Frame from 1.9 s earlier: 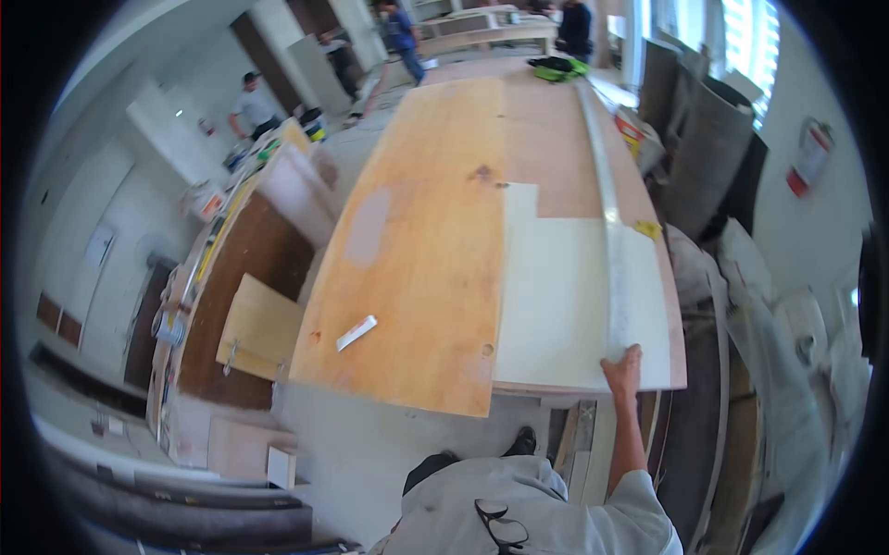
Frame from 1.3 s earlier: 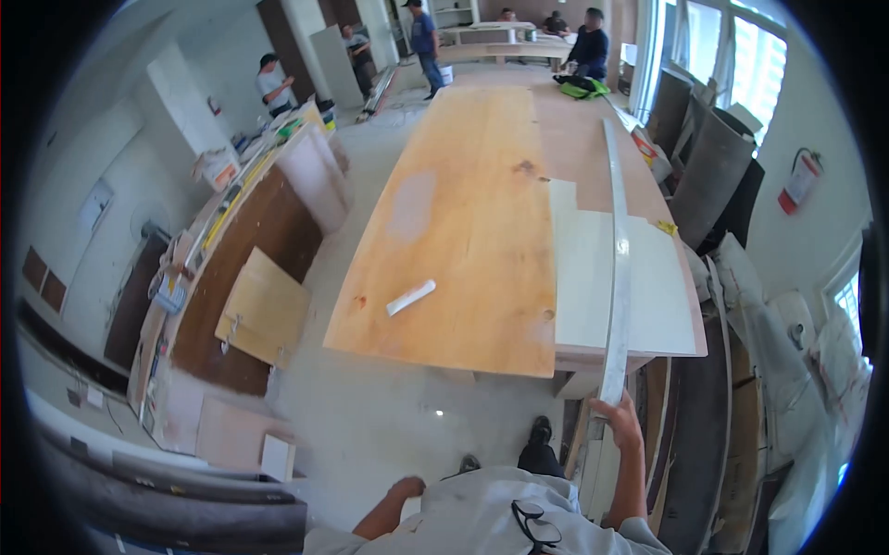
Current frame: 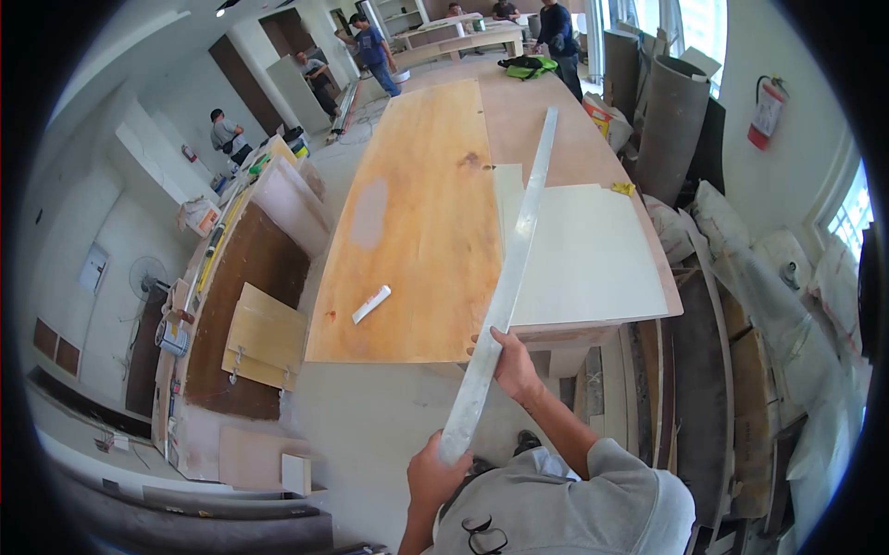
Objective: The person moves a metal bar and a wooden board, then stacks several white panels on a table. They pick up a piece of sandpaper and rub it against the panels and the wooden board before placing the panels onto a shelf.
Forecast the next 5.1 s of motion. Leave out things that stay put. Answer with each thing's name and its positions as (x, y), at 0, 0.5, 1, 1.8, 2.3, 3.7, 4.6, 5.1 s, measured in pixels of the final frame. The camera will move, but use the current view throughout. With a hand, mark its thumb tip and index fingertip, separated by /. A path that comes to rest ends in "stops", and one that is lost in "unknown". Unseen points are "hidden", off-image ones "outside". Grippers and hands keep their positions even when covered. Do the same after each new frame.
long metal bar: (522, 236) (500, 191) (543, 106) (456, 62) stops
left hand: (470, 453)/(448, 435) (477, 401)/(468, 386) (509, 290)/(503, 283) (465, 354)/(459, 352) (432, 413)/(424, 397) (315, 483)/(314, 483) (253, 342)/(256, 346) (268, 303)/(272, 301)
right hand: (498, 331)/(488, 324) (488, 291)/(487, 277) (534, 186)/(531, 175) (532, 109)/(522, 114) (426, 251)/(425, 250) (265, 368)/(267, 365) (302, 263)/(306, 263) (333, 194)/(338, 184)

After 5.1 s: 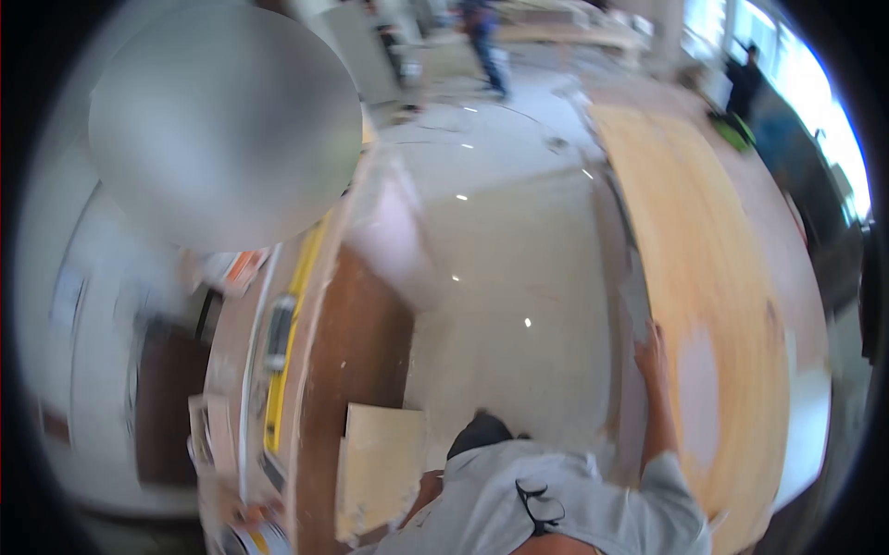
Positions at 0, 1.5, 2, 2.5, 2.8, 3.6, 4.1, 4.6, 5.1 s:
large yellow plywood board: (715, 305) (715, 305) (715, 305) (715, 305) (715, 305) (622, 37) (629, 45) stops
left hand: (441, 478)/(442, 469) (496, 219)/(494, 224) (485, 194)/(485, 200) (534, 115)/(532, 116) (579, 96)/(575, 97) (592, 111)/(592, 115) (597, 109)/(595, 116) (596, 112)/(595, 118) (589, 104)/(589, 110)
right hand: (639, 339)/(650, 322) (637, 171)/(649, 167) (616, 133)/(628, 134) (618, 126)/(632, 127) (621, 126)/(633, 126) (621, 127)/(633, 129) (618, 149)/(613, 158) (620, 161)/(617, 166) (610, 151)/(608, 155)

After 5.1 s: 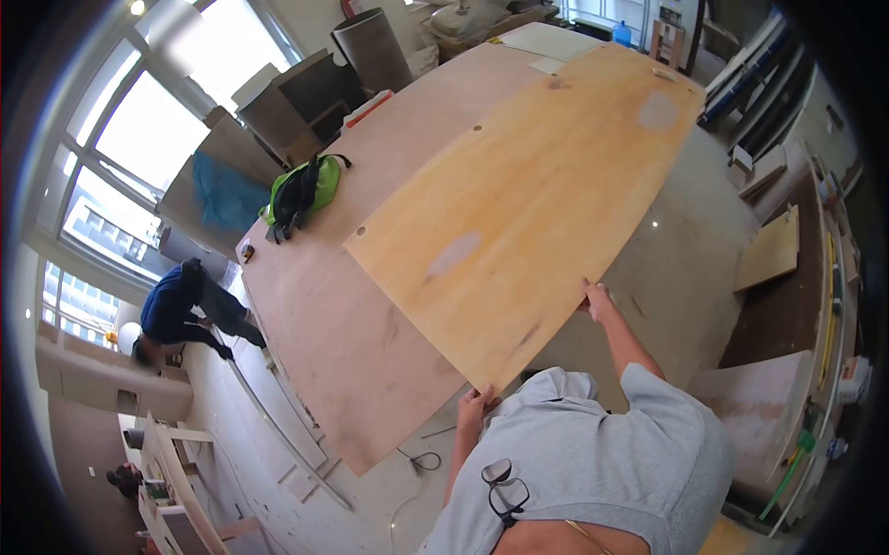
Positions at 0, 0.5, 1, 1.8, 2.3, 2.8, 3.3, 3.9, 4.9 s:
large yellow plywood board: (545, 201) (453, 261) (424, 399) (452, 433) (359, 525) stops
left hand: (491, 385)/(492, 384) (475, 409)/(476, 405) (469, 417)/(474, 419) (470, 427)/(476, 423) (466, 436)/(469, 437) (516, 539)/(516, 539) (500, 525)/(502, 527) (502, 527)/(503, 524) (496, 531)/(501, 528)
right hand: (582, 277)/(580, 283) (575, 299)/(568, 302) (563, 322)/(576, 327) (443, 429)/(438, 428) (403, 417)/(387, 410) (386, 421)/(368, 402) (387, 431)/(362, 413) (376, 429)/(359, 414) (382, 409)/(364, 402)

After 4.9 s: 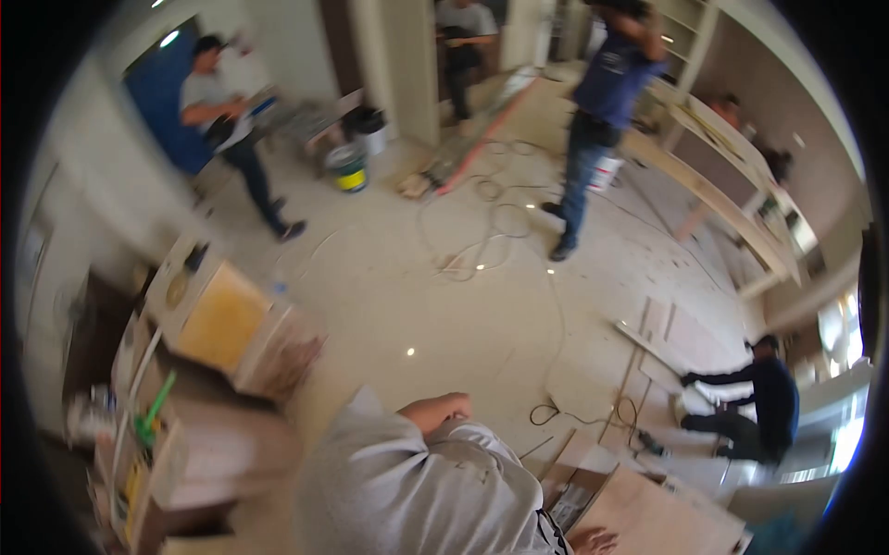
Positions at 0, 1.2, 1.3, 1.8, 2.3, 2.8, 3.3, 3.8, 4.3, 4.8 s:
left hand: (465, 421)/(460, 419) (457, 428)/(455, 423) (457, 428)/(455, 424) (460, 429)/(457, 429) (456, 432)/(449, 428) (463, 437)/(455, 434) (487, 443)/(482, 438) outside unknown
right hand: (599, 530)/(617, 531) (603, 531)/(617, 538) (603, 531)/(617, 538) (602, 532)/(617, 538) (599, 531)/(616, 536) (603, 532)/(620, 538) (604, 533)/(620, 541) (604, 535)/(619, 539) (525, 549)/(548, 547) (466, 523)/(487, 525)

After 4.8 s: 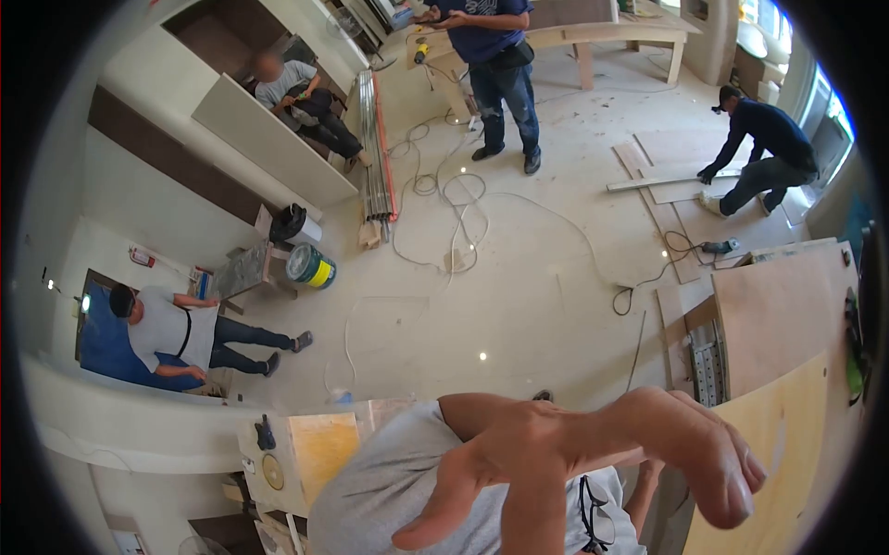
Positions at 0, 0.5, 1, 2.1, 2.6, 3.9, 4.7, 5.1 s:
left hand: (408, 536)/outside (353, 439)/(462, 487) outside (689, 544)/(713, 527) (642, 512)/(661, 479) (644, 505)/(668, 478) (492, 500)/(489, 491) (503, 466)/(504, 464)
right hand: (654, 419)/(669, 406) (787, 397)/(806, 391) (632, 433)/(654, 409) (722, 490)/(729, 481) (701, 436)/(707, 422) (735, 464)/(736, 462) (718, 380)/(741, 359) (720, 381)/(743, 361)

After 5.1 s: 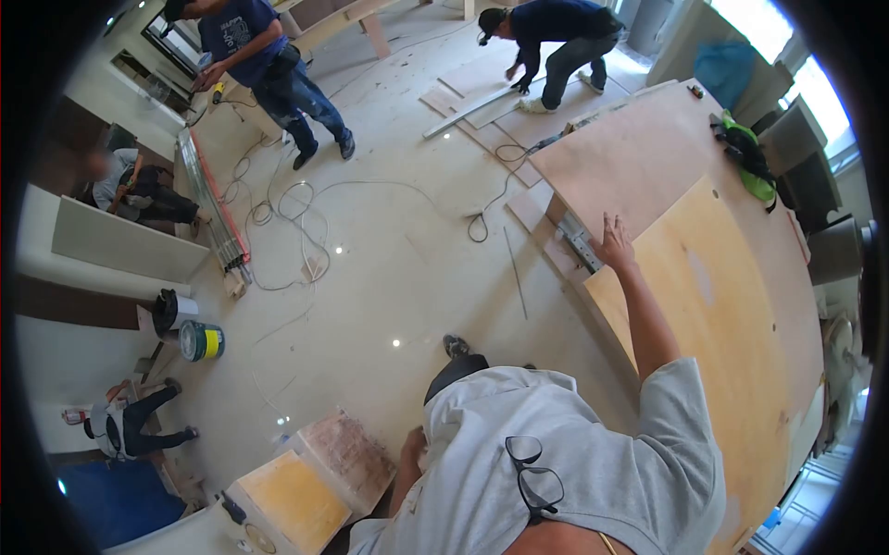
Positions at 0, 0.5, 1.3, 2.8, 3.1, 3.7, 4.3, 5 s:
left hand: (427, 428)/(429, 425) (384, 378)/(386, 377) (364, 331)/(368, 324) (524, 164)/(539, 162) (493, 164)/(513, 168) (449, 218)/(469, 228) (484, 440)/(493, 456) (541, 506)/(544, 513)
right hand: (587, 249)/(604, 219) (584, 244)/(601, 216) (579, 224)/(602, 207) (580, 217)/(609, 206) (545, 231)/(567, 228) (391, 374)/(393, 378) (387, 541)/(398, 547) outside

